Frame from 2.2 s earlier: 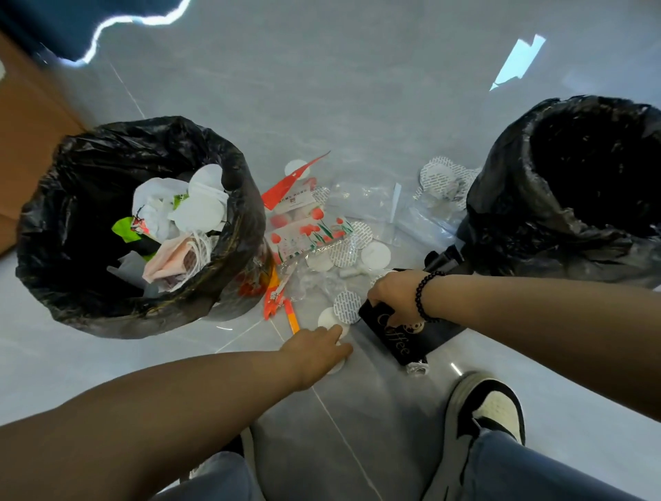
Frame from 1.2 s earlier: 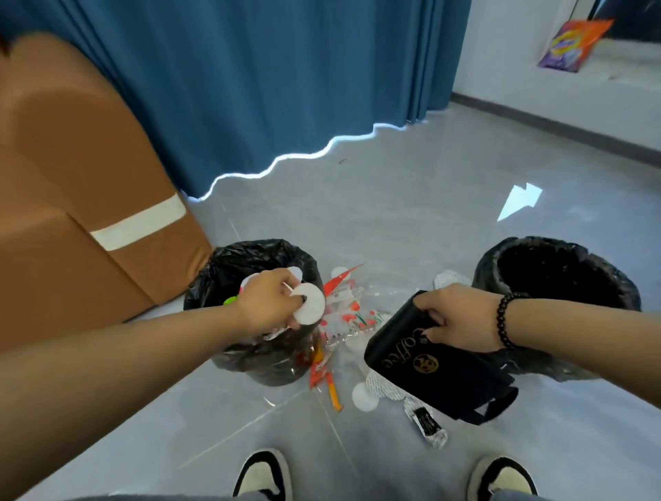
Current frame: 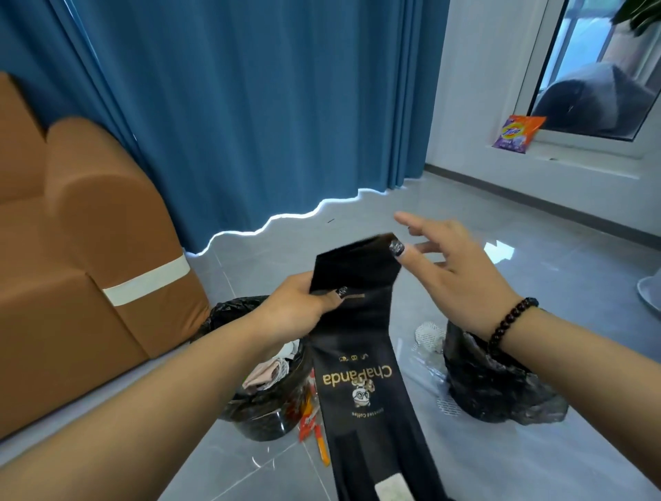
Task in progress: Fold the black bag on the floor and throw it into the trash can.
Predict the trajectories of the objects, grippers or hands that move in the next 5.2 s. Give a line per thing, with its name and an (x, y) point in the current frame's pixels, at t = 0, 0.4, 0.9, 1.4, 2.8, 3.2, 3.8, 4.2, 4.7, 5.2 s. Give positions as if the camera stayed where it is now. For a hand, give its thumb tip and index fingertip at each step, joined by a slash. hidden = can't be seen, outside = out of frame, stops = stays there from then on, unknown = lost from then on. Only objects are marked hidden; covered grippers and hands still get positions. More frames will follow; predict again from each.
black coffee bag with gold lettering: (364, 382) (341, 402) (363, 387) (390, 408) (363, 386) (369, 365) (351, 345) (357, 338) (354, 319) (346, 327)
left hand: (339, 295)/(351, 286) (341, 310)/(349, 296) (362, 300)/(373, 300) (364, 325)/(357, 302) (344, 281)/(365, 295) (356, 319)/(352, 298) (344, 283)/(364, 298) (355, 323)/(354, 311) (345, 302)/(357, 307) (333, 321)/(352, 319)
right hand: (393, 246)/(386, 213) (365, 280)/(352, 260) (393, 301)/(400, 289) (379, 320)/(377, 312) (375, 325)/(381, 274) (385, 317)/(388, 309) (372, 330)/(378, 289) (377, 323)/(375, 312) (376, 324)/(370, 291) (367, 334)/(357, 315)

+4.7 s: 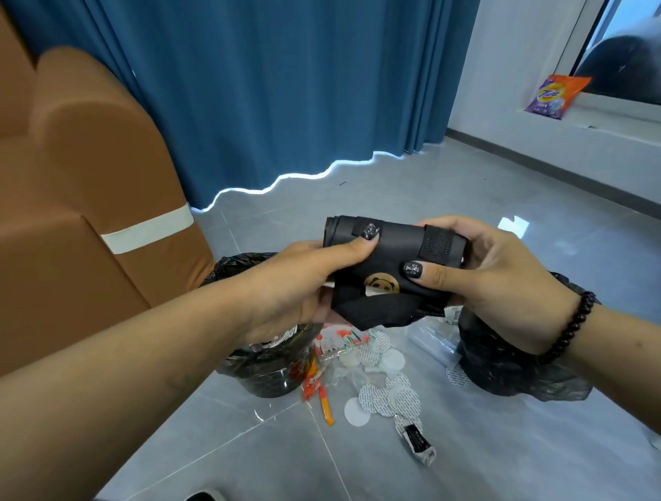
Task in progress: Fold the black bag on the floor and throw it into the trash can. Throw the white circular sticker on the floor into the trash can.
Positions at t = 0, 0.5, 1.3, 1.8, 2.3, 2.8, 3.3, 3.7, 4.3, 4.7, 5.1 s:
black coffee bag with gold lettering: (390, 269) (379, 279) (267, 326) (245, 335) (271, 313) stops
white circular sticker: (357, 411) (357, 411) (357, 411) (357, 411) (357, 411) (359, 390) (361, 363) (363, 337) (281, 329) hidden hidden
small black and white wrapper: (418, 443) (418, 443) (418, 443) (418, 443) (418, 443) (418, 443) (420, 432) (403, 412) (402, 432) (393, 433) (398, 423)
mesh trash can with black liner: (266, 331) (266, 331) (266, 331) (266, 331) (266, 331) (266, 331) (266, 331) (266, 331) (266, 331) (277, 298) (280, 299)
left hand: (378, 249)/(387, 259) (360, 272)/(380, 273) (243, 313)/(230, 290) (234, 335)/(239, 328) (347, 333)/(364, 320) (368, 413)/(368, 396) (367, 397)/(374, 383) (358, 342)/(367, 331) (284, 363)/(277, 334) (311, 335)/(302, 294) (272, 338)/(275, 336)
right hand: (417, 277)/(406, 240) (398, 290)/(389, 267) (385, 338)/(369, 334) (405, 375)/(393, 372) (430, 438)/(421, 431) (436, 457)/(424, 433) (431, 454)/(415, 439) (407, 413)/(406, 400) (411, 443)/(405, 422) (401, 442)/(397, 415) (405, 433)/(399, 410)

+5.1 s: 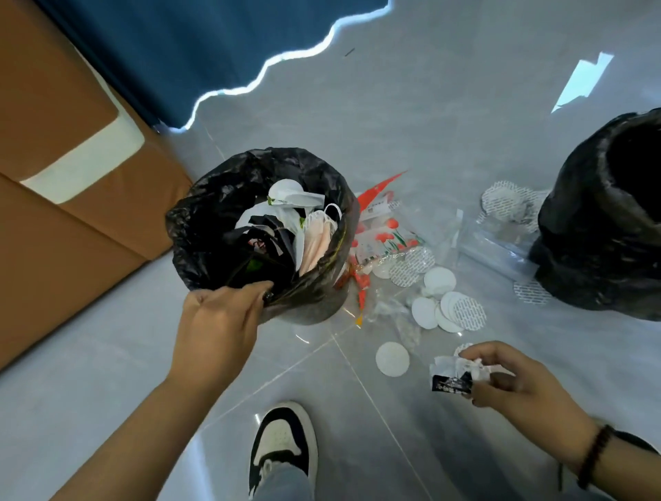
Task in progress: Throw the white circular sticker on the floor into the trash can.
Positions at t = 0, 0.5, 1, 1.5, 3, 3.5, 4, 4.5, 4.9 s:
small black and white wrapper: (456, 376) (424, 353) (279, 274) hidden (247, 277) stops
mesh trash can with black liner: (264, 233) (251, 269) stops
white circular sticker with print: (466, 352) (466, 352) (466, 352) (472, 359) (421, 371) (394, 374) (389, 370) (387, 314) (234, 227)
stack of white circular stickers: (461, 311) (461, 311) (461, 311) (461, 311) (461, 311) (463, 310) (461, 387) (463, 393) (459, 395)
left hand: (258, 294)/(267, 287) (381, 344)/(384, 299) (280, 289)/(276, 271) (254, 296)/(263, 265) (404, 385)/(390, 350) (390, 380)/(390, 375) (386, 378)/(388, 372) (375, 327)/(396, 318) (232, 243)/(249, 244)
right hand: (470, 392)/(460, 368) (448, 363)/(438, 330) (450, 366)/(435, 339) (471, 372)/(470, 353) (438, 377)/(434, 374) (460, 357)/(460, 314) (485, 429)/(467, 377) (491, 431)/(453, 383) (475, 405)/(442, 365)

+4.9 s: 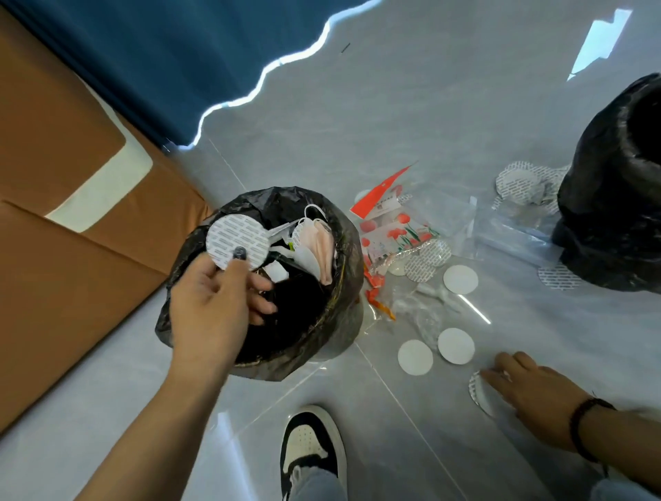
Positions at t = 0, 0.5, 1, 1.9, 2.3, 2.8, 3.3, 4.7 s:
white circular sticker with print: (238, 243) (224, 286) hidden hidden hidden hidden hidden hidden
stack of white circular stickers: (487, 391) (490, 392) (447, 356) (443, 348) (430, 342) (448, 327) (393, 341) hidden
bunch of white circular stickers: hidden hidden (486, 394) (486, 394) (486, 394) (486, 394) (486, 394) (495, 353)
left hand: (238, 259)/(254, 258) (238, 290)/(190, 263) (401, 348)/(404, 328) (299, 293)/(297, 275) (402, 352)/(406, 364) (286, 300)/(277, 323) (380, 345)/(374, 355) (379, 413)/(417, 372)
right hand: (506, 400)/(467, 361) (510, 407)/(490, 381) (433, 375)/(442, 347) (446, 350)/(444, 332) (453, 349)/(432, 327) (474, 317)/(444, 312) (430, 357)/(414, 344) (477, 359)/(477, 356)

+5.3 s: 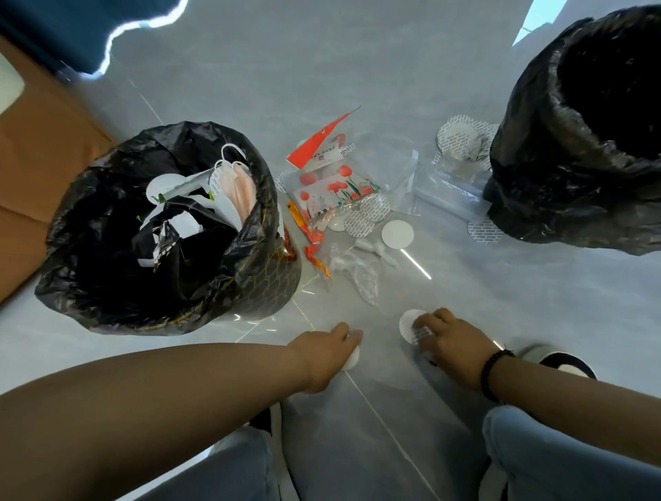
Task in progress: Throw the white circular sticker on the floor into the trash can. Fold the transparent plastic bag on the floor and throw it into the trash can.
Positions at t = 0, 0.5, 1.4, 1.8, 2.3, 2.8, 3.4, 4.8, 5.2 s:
white circular sticker: (349, 354) (348, 353) (347, 352) (340, 319) (49, 201) hidden hidden hidden hidden
bunch of white circular stickers: (419, 329) (435, 338) (419, 331) (375, 320) (69, 168) hidden hidden hidden hidden
crumpled transparent plastic bag: (356, 271) (356, 271) (356, 271) (356, 271) (356, 271) (356, 271) (358, 276) (398, 289) (421, 237)
left hand: (321, 370)/(360, 329) (300, 378)/(331, 358) (346, 366)/(343, 344) (365, 334)/(365, 316) (92, 197)/(77, 183) (225, 201)/(229, 175) (328, 287)/(336, 275) (391, 286)/(399, 280) (412, 253)/(417, 231)
right hand: (447, 390)/(435, 370) (433, 352)/(429, 319) (412, 320)/(423, 326) (365, 295)/(374, 307) (391, 302)/(379, 335) (381, 320)/(373, 348) (393, 343)/(392, 350) (417, 283)/(398, 267) (449, 225)/(452, 184)

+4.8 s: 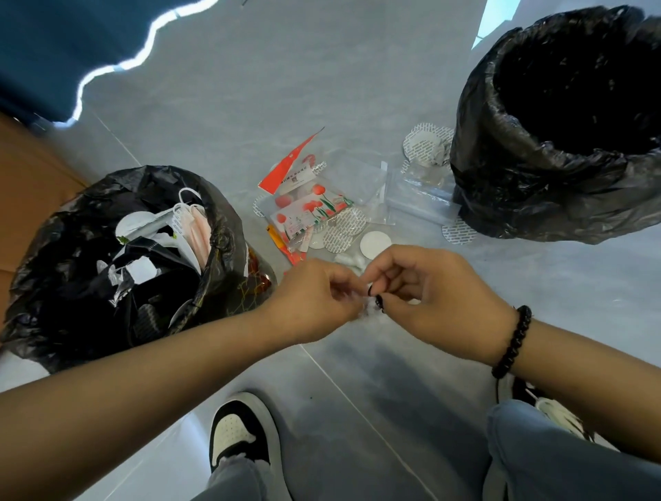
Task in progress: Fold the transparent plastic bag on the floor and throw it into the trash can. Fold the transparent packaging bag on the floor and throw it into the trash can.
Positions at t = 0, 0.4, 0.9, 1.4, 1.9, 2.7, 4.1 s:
crumpled transparent plastic bag: (370, 305) (381, 254) (374, 271) (231, 209) (119, 244) (123, 227) (123, 227)
orange and red wrapper strip: (292, 286) (292, 286) (292, 286) (292, 286) (292, 286) (291, 274) (304, 233)
left hand: (363, 302)/(371, 295) (369, 272)/(373, 250) (367, 267)/(374, 246) (219, 193)/(226, 185) (93, 245)/(97, 225) (320, 299)/(313, 268) (308, 274)/(309, 257)
right hand: (384, 298)/(361, 286) (405, 239)/(403, 201) (386, 287)/(378, 239) (395, 293)/(372, 265) (383, 312)/(358, 289) (399, 304)/(383, 291) (409, 322)/(397, 315)

